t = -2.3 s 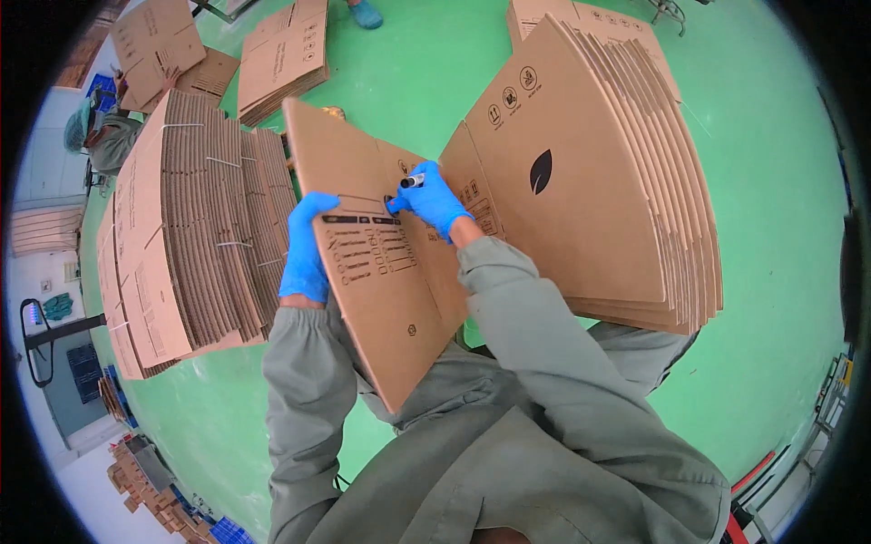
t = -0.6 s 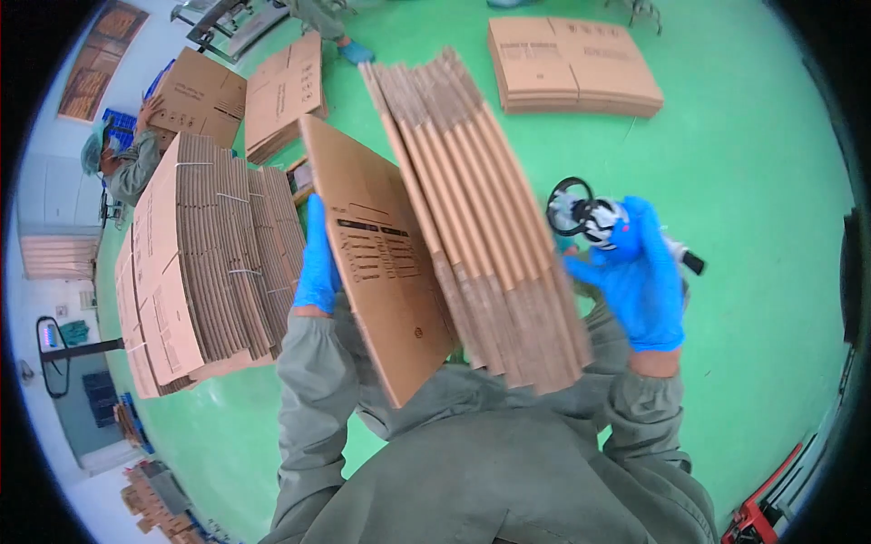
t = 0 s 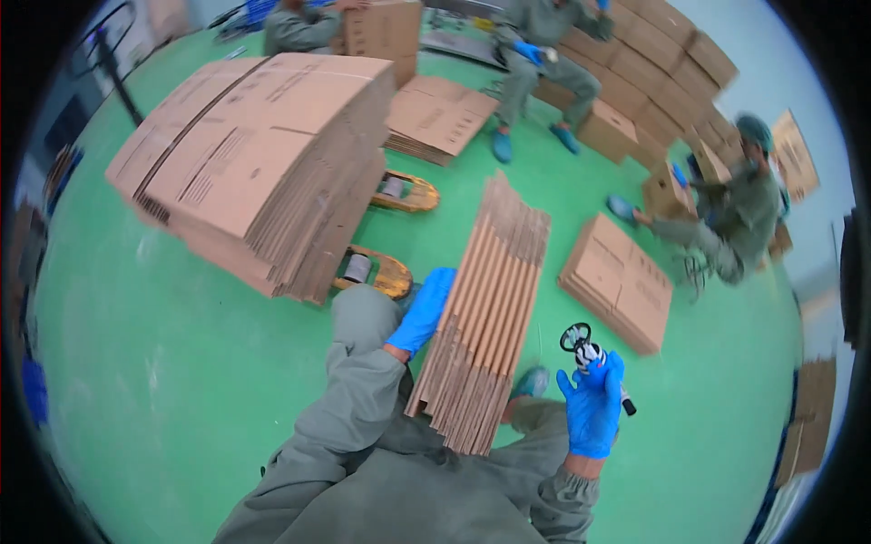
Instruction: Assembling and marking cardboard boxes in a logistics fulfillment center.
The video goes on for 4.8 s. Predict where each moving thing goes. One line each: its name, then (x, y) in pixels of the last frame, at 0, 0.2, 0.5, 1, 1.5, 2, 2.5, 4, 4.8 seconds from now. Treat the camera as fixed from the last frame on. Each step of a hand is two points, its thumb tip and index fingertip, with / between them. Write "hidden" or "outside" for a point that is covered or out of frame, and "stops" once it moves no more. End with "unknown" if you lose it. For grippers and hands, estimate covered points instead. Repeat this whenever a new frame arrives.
stack of flattened cardboard boxes: (483, 313) (494, 313) (485, 369) (495, 363) (532, 331) (546, 328) (543, 334) (575, 326) (610, 289)
blue self-inking stamp: (585, 351) (538, 276) (282, 145) (248, 151) stops
white marker with black cap: (623, 397) (597, 318) (302, 121) (343, 121) (590, 311) (605, 295) (612, 294) (611, 449) (663, 397)
left hand: (446, 291)/(448, 268) (460, 281)/(464, 274) (472, 287)/(472, 276) (475, 289)/(476, 274) (506, 334)/(491, 314) (494, 362)/(480, 359) (461, 386)/(496, 383) (500, 322)/(531, 322) (496, 299)/(524, 293)
right hand: (615, 370)/(611, 349) (564, 291)/(576, 262) (299, 128)/(309, 100) (320, 132)/(333, 93) (558, 312)/(598, 285) (576, 297)/(616, 271) (583, 294)/(620, 267) (546, 437)/(627, 424) (609, 398)/(671, 367)

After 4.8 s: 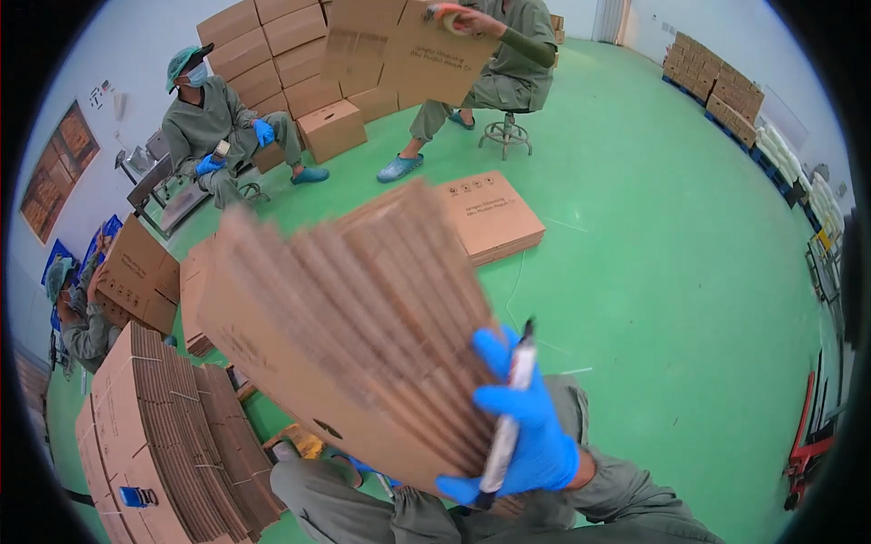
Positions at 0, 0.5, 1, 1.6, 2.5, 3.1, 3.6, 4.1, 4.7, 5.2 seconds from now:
stack of flattened cardboard boxes: (367, 333) (435, 183) (444, 198) stops
blue self-inking stamp: (137, 496) (137, 496) (137, 496) (137, 496) (132, 511) (137, 521) (128, 508) (102, 416) (98, 407) (98, 407)
white marker with black cap: (508, 415) (605, 150) hidden hidden hidden hidden hidden hidden (429, 352) (401, 438)
left hand: (341, 412)/(357, 377) (405, 280)/(404, 282) (377, 374)/(390, 365) (230, 433)/(235, 413) (133, 496)/(129, 502) (139, 510)/(140, 519) (129, 494)/(130, 503) (107, 407)/(108, 416) (107, 386)/(97, 379) (371, 433)/(369, 418)
right hand: (442, 480)/(463, 399) (582, 146)/(592, 137) (599, 400)/(593, 399) (534, 272)/(525, 268) (476, 347)/(472, 334) (468, 359)/(464, 345) (476, 359)/(472, 347) (507, 366)/(504, 343) (420, 343)/(415, 350) (394, 446)/(422, 440)

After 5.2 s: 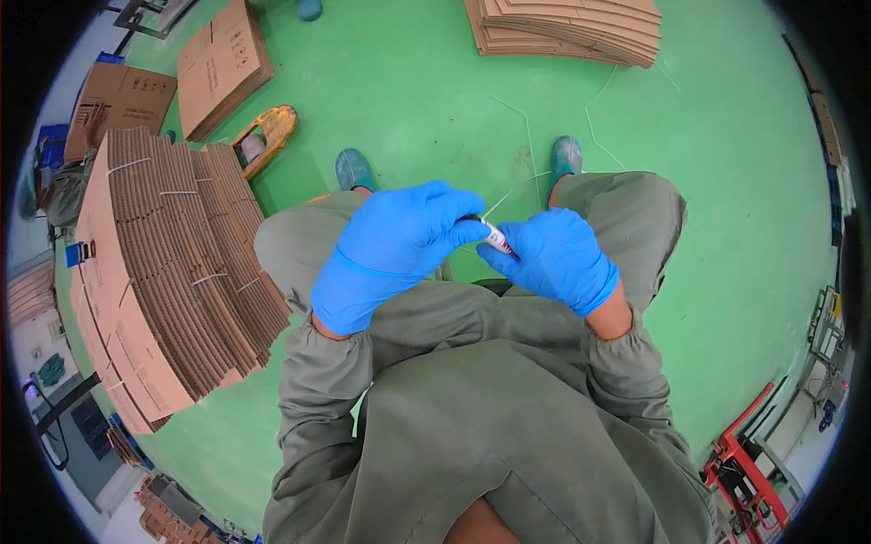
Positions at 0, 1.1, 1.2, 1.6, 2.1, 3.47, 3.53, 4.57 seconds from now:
white marker with black cap: (495, 238) (513, 242) (509, 238) (488, 252) (541, 290) (439, 296) (430, 329) hidden
left hand: (477, 229)/(479, 206) (407, 185)/(422, 166) (410, 187)/(426, 168) (426, 186)/(445, 170) (467, 203)/(500, 191) (446, 308)/(451, 320) (440, 322)/(443, 331) (393, 199)/(395, 204)
right hand: (486, 249)/(520, 247) (498, 249)/(477, 228) (493, 249)/(473, 227) (475, 259)/(459, 244) (527, 309)/(519, 311) (703, 160)/(708, 177) (678, 155)/(686, 167) (602, 151)/(613, 138)

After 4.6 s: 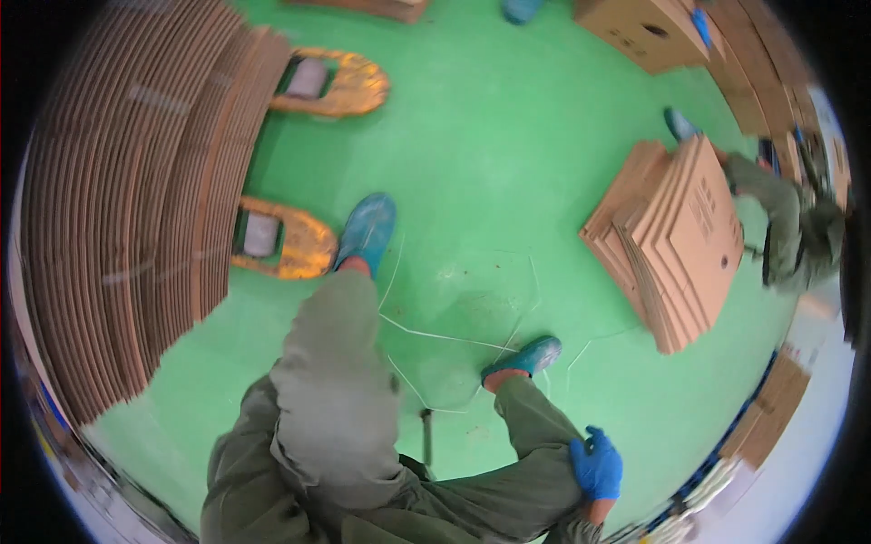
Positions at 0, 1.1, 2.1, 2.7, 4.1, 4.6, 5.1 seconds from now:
white marker with black cap: hidden (237, 212) (755, 336) (733, 358) (595, 344) stops
white marker with black cap: hidden (247, 220) (694, 313) (699, 345) (545, 360) stops
cardboard box with leaf logo: (708, 224) (708, 224) (708, 224) (708, 224) (708, 224) (681, 233) (707, 263)
left hand: (388, 260)/(384, 265) (261, 224)/(270, 234) (647, 347)/(637, 349) (399, 69)/(415, 60) (352, 69)/(362, 69) (352, 66)/(350, 65) (469, 88)/(459, 54)
right hand: (580, 441)/(596, 430) (696, 257)/(689, 250) (693, 327)/(656, 304) (709, 341)/(706, 333) (598, 310)/(593, 312) (646, 248)/(645, 290) (716, 344)/(713, 329)

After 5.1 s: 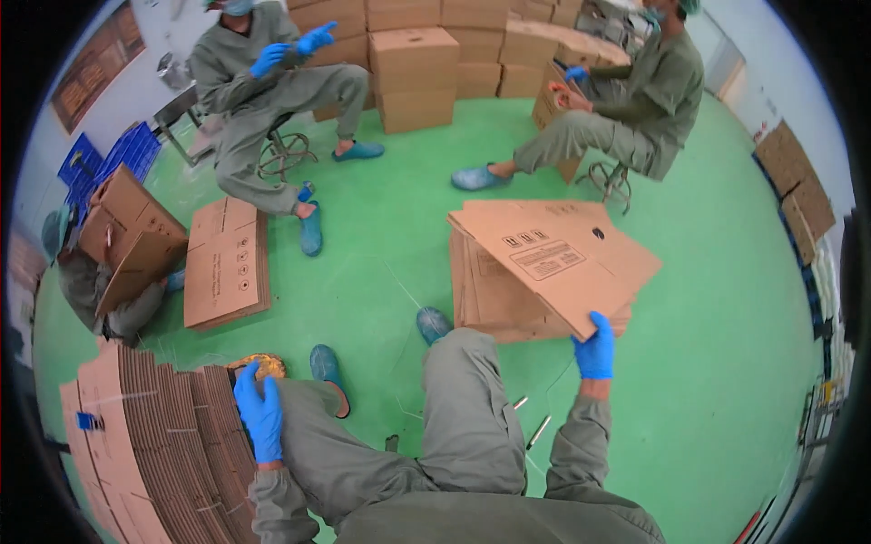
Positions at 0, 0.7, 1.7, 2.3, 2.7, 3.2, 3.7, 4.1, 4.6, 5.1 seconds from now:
cardboard box with leaf logo: (565, 256) (351, 295) (359, 345) (390, 326) (377, 348) (377, 353) (382, 369) (376, 379) (380, 368) (388, 243)
left hand: (266, 380)/(256, 367) (394, 300)/(400, 294) (365, 308)/(351, 297) (423, 409)/(413, 386) (424, 375)/(408, 376) (390, 302)/(353, 248) (435, 397)/(401, 338) (345, 373)/(319, 335) (395, 344)/(378, 316) (433, 291)/(431, 255)
right hand: (598, 315)/(592, 305) (429, 388)/(435, 363) (403, 389)/(408, 358) (450, 295)/(454, 278) (443, 326)/(447, 310) (443, 329)/(445, 308) (447, 338)/(447, 317) (404, 372)/(409, 345) (433, 443)/(420, 402) (392, 295)/(399, 265)

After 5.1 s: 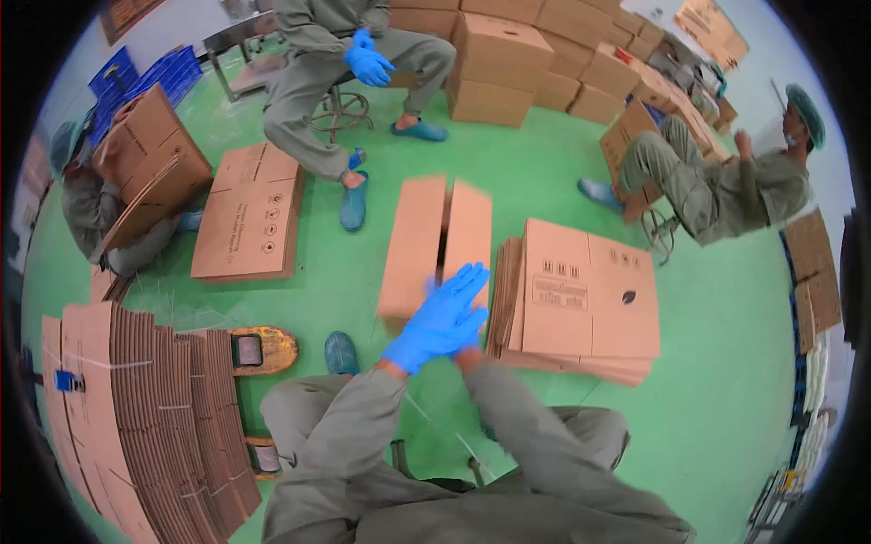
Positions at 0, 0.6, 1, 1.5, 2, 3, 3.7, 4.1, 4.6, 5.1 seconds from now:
cardboard box with leaf logo: (438, 256) (479, 149) stops
cardboard box with leaf logo: (589, 290) (549, 302) (558, 299) (440, 344) (412, 378) (403, 355) (387, 381) (422, 385) (411, 370) (416, 270)
left hand: (482, 320)/(485, 279) (373, 370)/(364, 344) (387, 362)/(378, 340) (422, 340)/(415, 321) (391, 338)/(367, 308) (434, 384)/(415, 381) (407, 390)/(393, 344) (390, 344)/(369, 301) (425, 331)/(409, 296) (397, 358)/(377, 323)
right hand: (422, 308)/(433, 276) (474, 382)/(501, 356) (529, 344)/(518, 336) (451, 416)/(462, 387) (449, 414)/(460, 388) (477, 353)/(479, 330) (421, 383)/(430, 355) (415, 396)/(427, 370) (427, 460)/(400, 439) (398, 336)/(396, 308)

